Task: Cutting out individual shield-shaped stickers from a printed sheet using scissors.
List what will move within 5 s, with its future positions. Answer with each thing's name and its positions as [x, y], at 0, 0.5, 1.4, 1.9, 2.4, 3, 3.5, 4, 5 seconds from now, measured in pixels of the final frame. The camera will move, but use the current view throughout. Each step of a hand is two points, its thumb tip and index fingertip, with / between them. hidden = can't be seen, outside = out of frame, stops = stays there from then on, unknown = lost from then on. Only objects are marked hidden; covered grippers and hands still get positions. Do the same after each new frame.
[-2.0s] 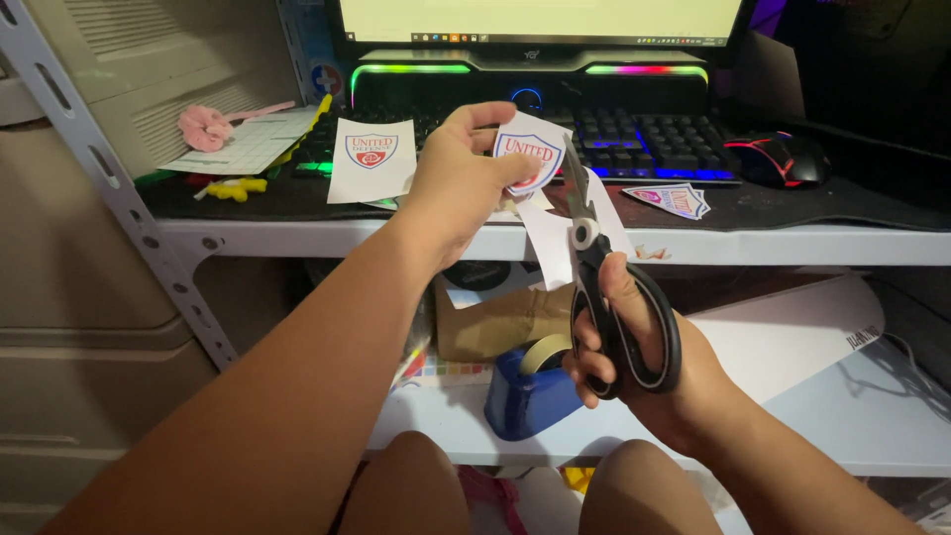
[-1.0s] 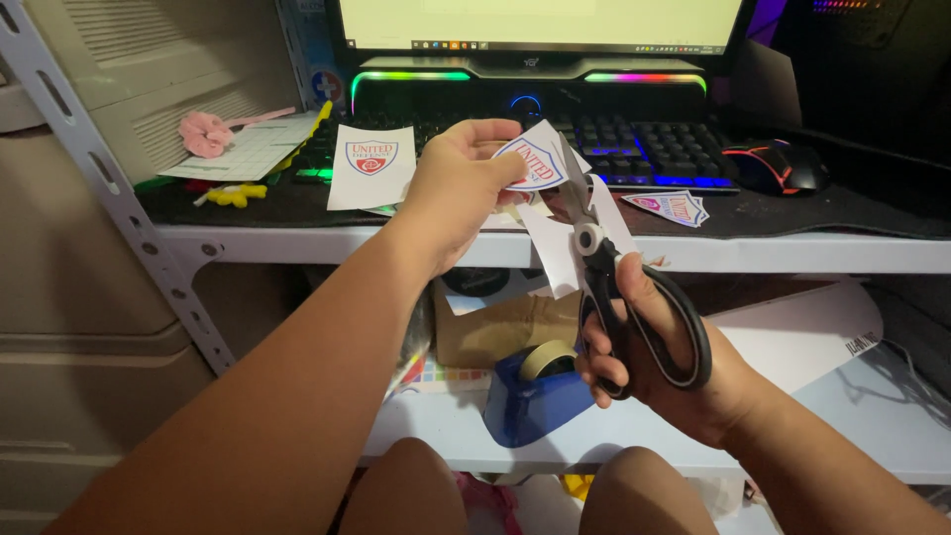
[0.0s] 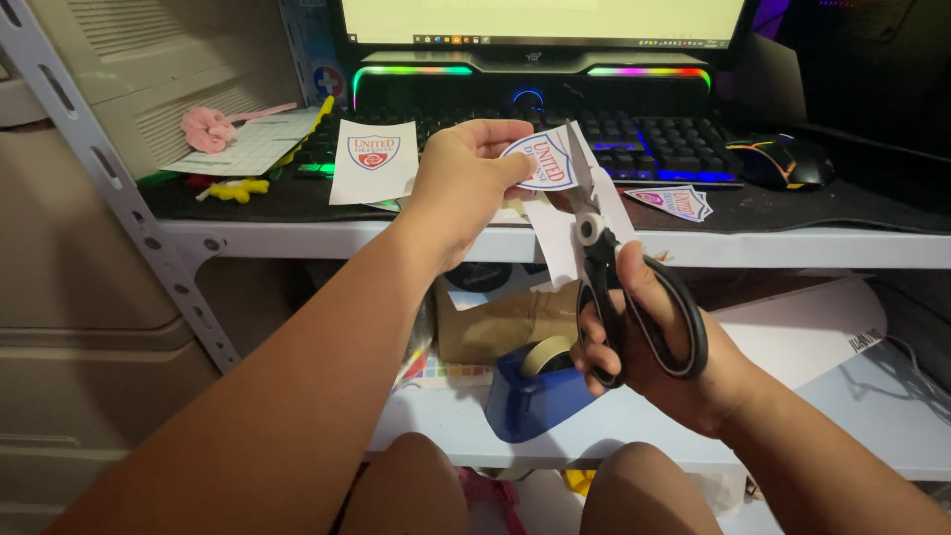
black-handled scissors: [597, 254] [591, 250] [602, 256] [613, 258] [607, 257] [601, 242] [700, 192] [516, 332] [553, 296]
shield sticker: [541, 160] [537, 160] [539, 165] [542, 165] [539, 165] [540, 156] [542, 131] [559, 162] [628, 188]
shield sticker on white paper: [373, 155] [373, 155] [373, 155] [373, 155] [373, 155] [373, 155] [373, 155] [373, 155] [400, 101]
large white paper offcut: [556, 245] [551, 240] [559, 246] [567, 252] [563, 251] [560, 238] [573, 233] hidden hidden
left hand: [530, 163]/[533, 134] [531, 162]/[529, 134] [513, 157]/[537, 141] [511, 158]/[540, 144] [512, 155]/[540, 144] [513, 153]/[530, 136] [523, 135]/[515, 126] [540, 169]/[535, 144] [357, 143]/[340, 82]
right hand: [634, 244]/[602, 345] [627, 243]/[597, 337] [635, 245]/[614, 346] [648, 246]/[637, 347] [642, 247]/[631, 344] [616, 240]/[614, 329] [591, 257]/[616, 271] [473, 417]/[488, 421] [492, 371]/[492, 383]

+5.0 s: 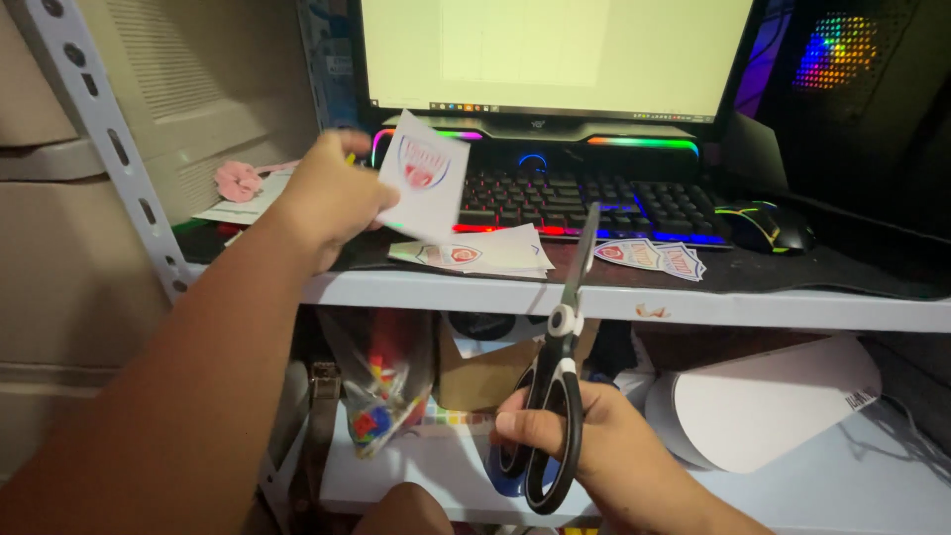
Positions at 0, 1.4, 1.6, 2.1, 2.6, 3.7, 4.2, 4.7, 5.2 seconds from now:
black-handled scissors: [560, 348] [741, 229] [714, 233] [580, 376] [572, 321] [582, 310] [580, 319] [674, 239] [668, 238]
shield sticker on white paper: [423, 168] [558, 249] [561, 224] [526, 208] [534, 222] [538, 234] [538, 233] [528, 215] [525, 208]
small white paper strip: hidden hidden hidden hidden hidden [606, 245] [602, 244] [604, 264] [586, 268]
left hand: [383, 202]/[370, 148] [556, 259]/[561, 242] [558, 223]/[571, 220] [521, 205]/[519, 191] [537, 229]/[534, 204] [541, 243]/[543, 214] [540, 240]/[542, 214] [519, 218]/[527, 190] [512, 206]/[519, 188]
right hand: [503, 418]/[502, 430] [633, 291]/[678, 309] [625, 289]/[634, 315] [555, 406]/[550, 465] [579, 310]/[544, 395] [589, 296]/[561, 383] [572, 318]/[575, 401] [631, 284]/[642, 272] [615, 282]/[632, 276]

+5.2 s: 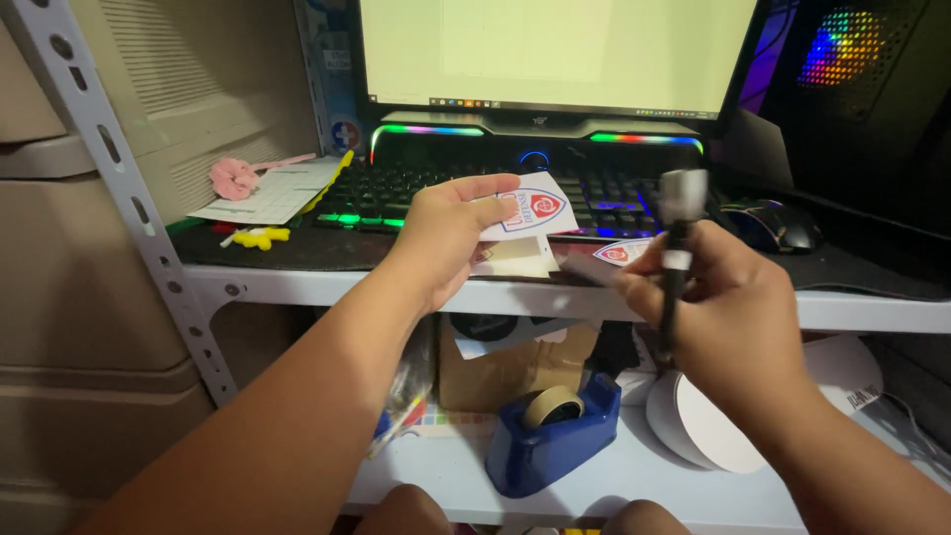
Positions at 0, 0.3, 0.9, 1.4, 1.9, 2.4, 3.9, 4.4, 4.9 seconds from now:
black-handled scissors: [678, 238] [636, 284] [600, 315] [573, 313] [567, 320] [568, 318] [578, 301] [580, 304] [586, 308]
shield sticker on white paper: [529, 207] [549, 211] [522, 177] [530, 195] [525, 197] [524, 195] [535, 209] stops
small white paper strip: [593, 269] [537, 501] hidden hidden hidden hidden hidden hidden hidden
left hand: [515, 204]/[522, 185] [528, 217]/[524, 188] [518, 200]/[512, 184] [538, 212]/[526, 183] [538, 211]/[520, 191] [540, 214]/[525, 191] [546, 227]/[539, 197] [545, 224]/[538, 196] [537, 217]/[534, 193]
right hand: [622, 283]/[640, 277] [577, 377]/[594, 380] [579, 332]/[561, 391] [589, 314]/[537, 390] [569, 328]/[544, 395] [574, 325]/[545, 400] [581, 302]/[557, 390] [580, 305]/[570, 401] [585, 315]/[581, 404]

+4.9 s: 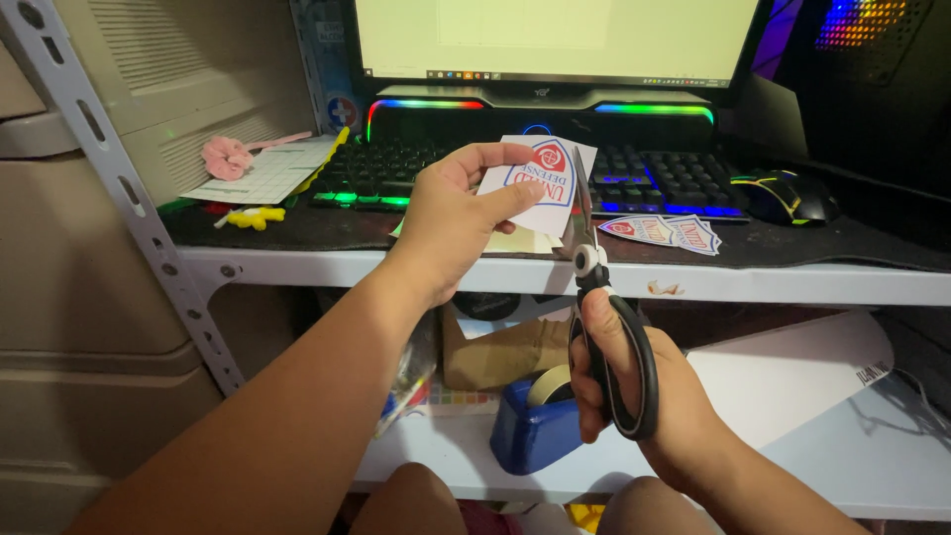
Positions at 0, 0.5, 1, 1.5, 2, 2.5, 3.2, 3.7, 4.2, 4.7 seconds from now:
black-handled scissors: [591, 282] [602, 270] [602, 275] [603, 281] [602, 305] [598, 312] [590, 304] [589, 301] [592, 304] [593, 309]
shield sticker on white paper: [544, 178] [557, 194] [558, 196] [554, 196] [542, 188] stops
left hand: [540, 188]/[537, 163] [550, 206]/[552, 171] [548, 203]/[550, 167] [541, 193]/[548, 164] [519, 164]/[530, 161] [537, 179]/[528, 165] [549, 204]/[537, 161] stops
right hand: [590, 289]/[586, 380] [607, 271]/[579, 360] [605, 276]/[587, 378] [603, 284]/[590, 377] [600, 318]/[591, 410] [595, 323]/[589, 423] [594, 312]/[567, 398] [594, 308]/[573, 398] [594, 312]/[580, 403] [591, 319]/[591, 424]

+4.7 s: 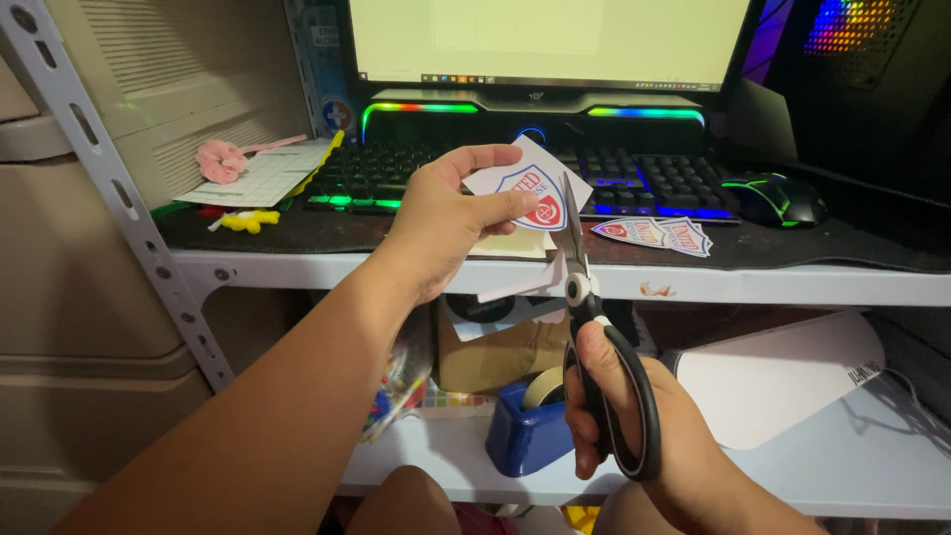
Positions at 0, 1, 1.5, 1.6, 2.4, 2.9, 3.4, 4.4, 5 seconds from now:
black-handled scissors: [584, 311] [583, 301] [590, 311] [590, 304] [593, 308] [593, 306] [589, 313] [604, 311] [596, 295]
left hand: [537, 203]/[524, 160] [537, 204]/[523, 151] [533, 196]/[519, 149] [535, 204]/[526, 151] [523, 184]/[528, 168] [522, 202]/[537, 171] [518, 189]/[547, 187] [540, 196]/[556, 161] [543, 207]/[554, 169]
right hand: [582, 321]/[583, 425] [584, 306]/[571, 397] [588, 318]/[586, 416] [589, 312]/[576, 404] [585, 317]/[580, 409] [598, 317]/[575, 402] [594, 323]/[579, 414] [623, 313]/[587, 401] [611, 295]/[587, 398]

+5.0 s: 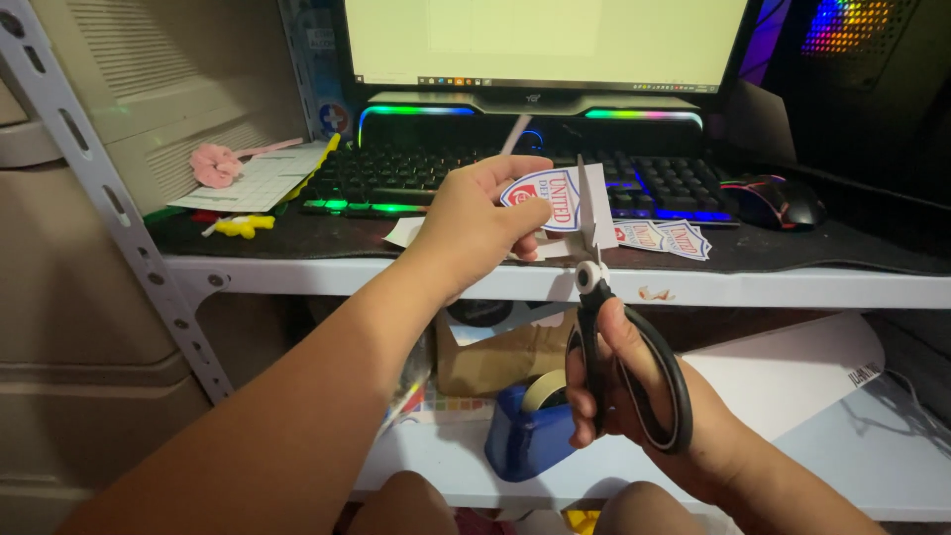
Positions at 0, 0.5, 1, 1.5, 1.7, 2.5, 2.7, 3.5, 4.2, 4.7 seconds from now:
black-handled scissors: [594, 300] [597, 297] [598, 290] [596, 285] [596, 285] [613, 294] stops
right hand: [610, 301]/[586, 405] [610, 298]/[584, 395] [613, 292]/[579, 382] [607, 286]/[581, 378] [601, 286]/[583, 384] [631, 296]/[613, 390] [635, 297]/[607, 383] [634, 295]/[606, 376] [621, 300]/[607, 381] [624, 294]/[608, 382]

